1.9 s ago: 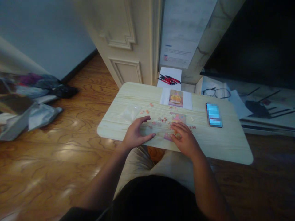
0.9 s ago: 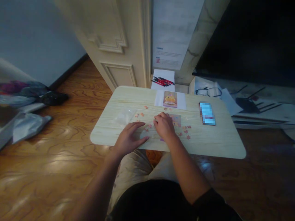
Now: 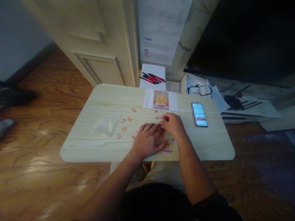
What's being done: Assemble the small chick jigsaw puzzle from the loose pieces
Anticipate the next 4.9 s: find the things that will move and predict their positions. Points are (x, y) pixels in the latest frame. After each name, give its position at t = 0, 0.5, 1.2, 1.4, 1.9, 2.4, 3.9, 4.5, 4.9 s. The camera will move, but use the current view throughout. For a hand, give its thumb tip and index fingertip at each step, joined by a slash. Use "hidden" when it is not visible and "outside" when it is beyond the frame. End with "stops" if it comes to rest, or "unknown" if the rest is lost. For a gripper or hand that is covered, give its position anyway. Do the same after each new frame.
left hand: (166, 143)/(165, 133) (166, 142)/(165, 131) (166, 140)/(164, 126) (166, 140)/(164, 126) (159, 139)/(159, 132) (146, 144)/(148, 137) (158, 151)/(159, 146) (160, 155)/(162, 149) (147, 148)/(150, 141)
right hand: (164, 120)/(161, 120) (164, 119)/(162, 120) (162, 117)/(163, 119) (164, 118)/(163, 119) (170, 132)/(165, 129) (159, 132)/(157, 131) (170, 136)/(166, 134) (176, 140)/(174, 140) (161, 142)/(158, 141)

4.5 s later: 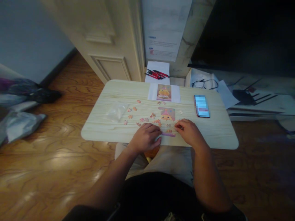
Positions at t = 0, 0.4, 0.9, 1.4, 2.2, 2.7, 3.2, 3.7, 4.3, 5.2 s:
left hand: (160, 139)/(163, 135) (149, 132)/(152, 126) (149, 131)/(149, 121) (158, 131)/(160, 120) (209, 114)/(208, 101) (206, 112)/(205, 99) (200, 113)/(199, 99) (192, 114)/(191, 100) (161, 123)/(162, 110) (158, 126)/(159, 118)
right hand: (176, 127)/(175, 128) (162, 128)/(159, 127) (156, 129)/(153, 120) (183, 117)/(183, 110) (205, 110)/(205, 106) (210, 108)/(207, 105) (205, 105)/(201, 99) (199, 105)/(195, 98) (183, 112)/(183, 112) (183, 115)/(181, 113)

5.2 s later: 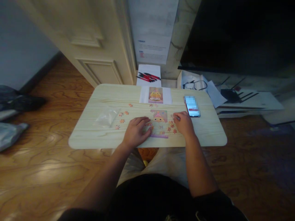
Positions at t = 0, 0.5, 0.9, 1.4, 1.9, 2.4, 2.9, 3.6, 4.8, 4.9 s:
pale pink jigsaw piece: (173, 115) (170, 120) (167, 122) (166, 122) (168, 122) (166, 126) (164, 123) (164, 125) (162, 127) (162, 127)
left hand: (150, 129)/(151, 122) (153, 133)/(154, 127) (153, 133)/(154, 127) (153, 133)/(154, 127) (153, 134)/(155, 127) (153, 134)/(155, 128) (160, 132)/(161, 121) (155, 132)/(157, 122) (162, 135)/(161, 128) (163, 133)/(162, 122)
right hand: (175, 117)/(173, 115) (172, 122)/(171, 121) (170, 124)/(167, 123) (169, 124)/(166, 123) (171, 124)/(168, 124) (167, 129)/(167, 129) (167, 125)/(166, 126) (165, 129)/(165, 128) stops

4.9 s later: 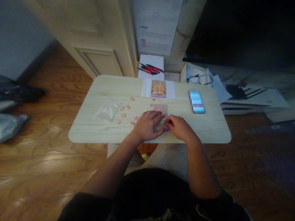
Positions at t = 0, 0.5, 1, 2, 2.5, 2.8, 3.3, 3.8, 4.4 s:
pale pink jigsaw piece: (165, 122) (167, 116) (166, 115) hidden hidden hidden hidden hidden hidden
left hand: (166, 129)/(165, 117) (169, 129)/(166, 115) (168, 129)/(166, 119) (164, 129)/(163, 125) (166, 129)/(166, 124) (165, 129)/(163, 124) (164, 130)/(165, 123) (172, 134)/(172, 127) (164, 132)/(165, 127)
right hand: (168, 123)/(166, 124) (169, 116)/(167, 116) (169, 115)/(168, 116) (170, 122)/(168, 121) (171, 123)/(169, 123) (171, 123)/(169, 124) (182, 120)/(178, 119) (186, 121)/(182, 119) (178, 125)/(175, 124)

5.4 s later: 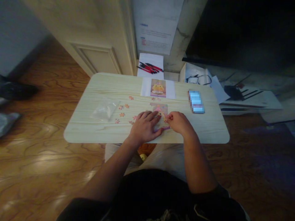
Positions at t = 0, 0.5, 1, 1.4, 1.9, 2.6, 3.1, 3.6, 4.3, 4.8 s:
left hand: (163, 129)/(162, 118) (163, 129)/(162, 118) (163, 130)/(162, 118) (163, 129)/(162, 118) (162, 129)/(162, 118) (163, 129)/(162, 117) (164, 129)/(162, 117) (164, 130)/(162, 117) (169, 129)/(169, 120) (163, 128)/(161, 127)
right hand: (167, 119)/(167, 121) (167, 119)/(167, 121) (166, 123)/(167, 123) (167, 123)/(167, 123) (167, 123)/(168, 122) (167, 121)/(167, 121) (167, 121)/(167, 121) (170, 122)/(171, 122) (188, 126)/(187, 125) (181, 122)/(180, 121)

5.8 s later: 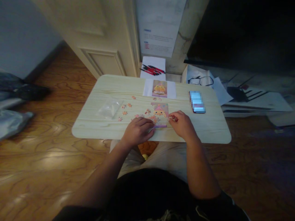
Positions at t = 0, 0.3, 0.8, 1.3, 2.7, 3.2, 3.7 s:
left hand: (153, 130)/(154, 127) (148, 131)/(150, 125) (147, 133)/(149, 129) (129, 125)/(128, 115) (118, 122)/(117, 117) (119, 123)/(119, 117) (121, 124)/(124, 120)
right hand: (171, 119)/(168, 116) (163, 121)/(158, 121) (161, 120)/(159, 120) (148, 119)/(146, 119) (125, 116)/(124, 114) (125, 118)/(124, 117) (136, 106)/(131, 101)

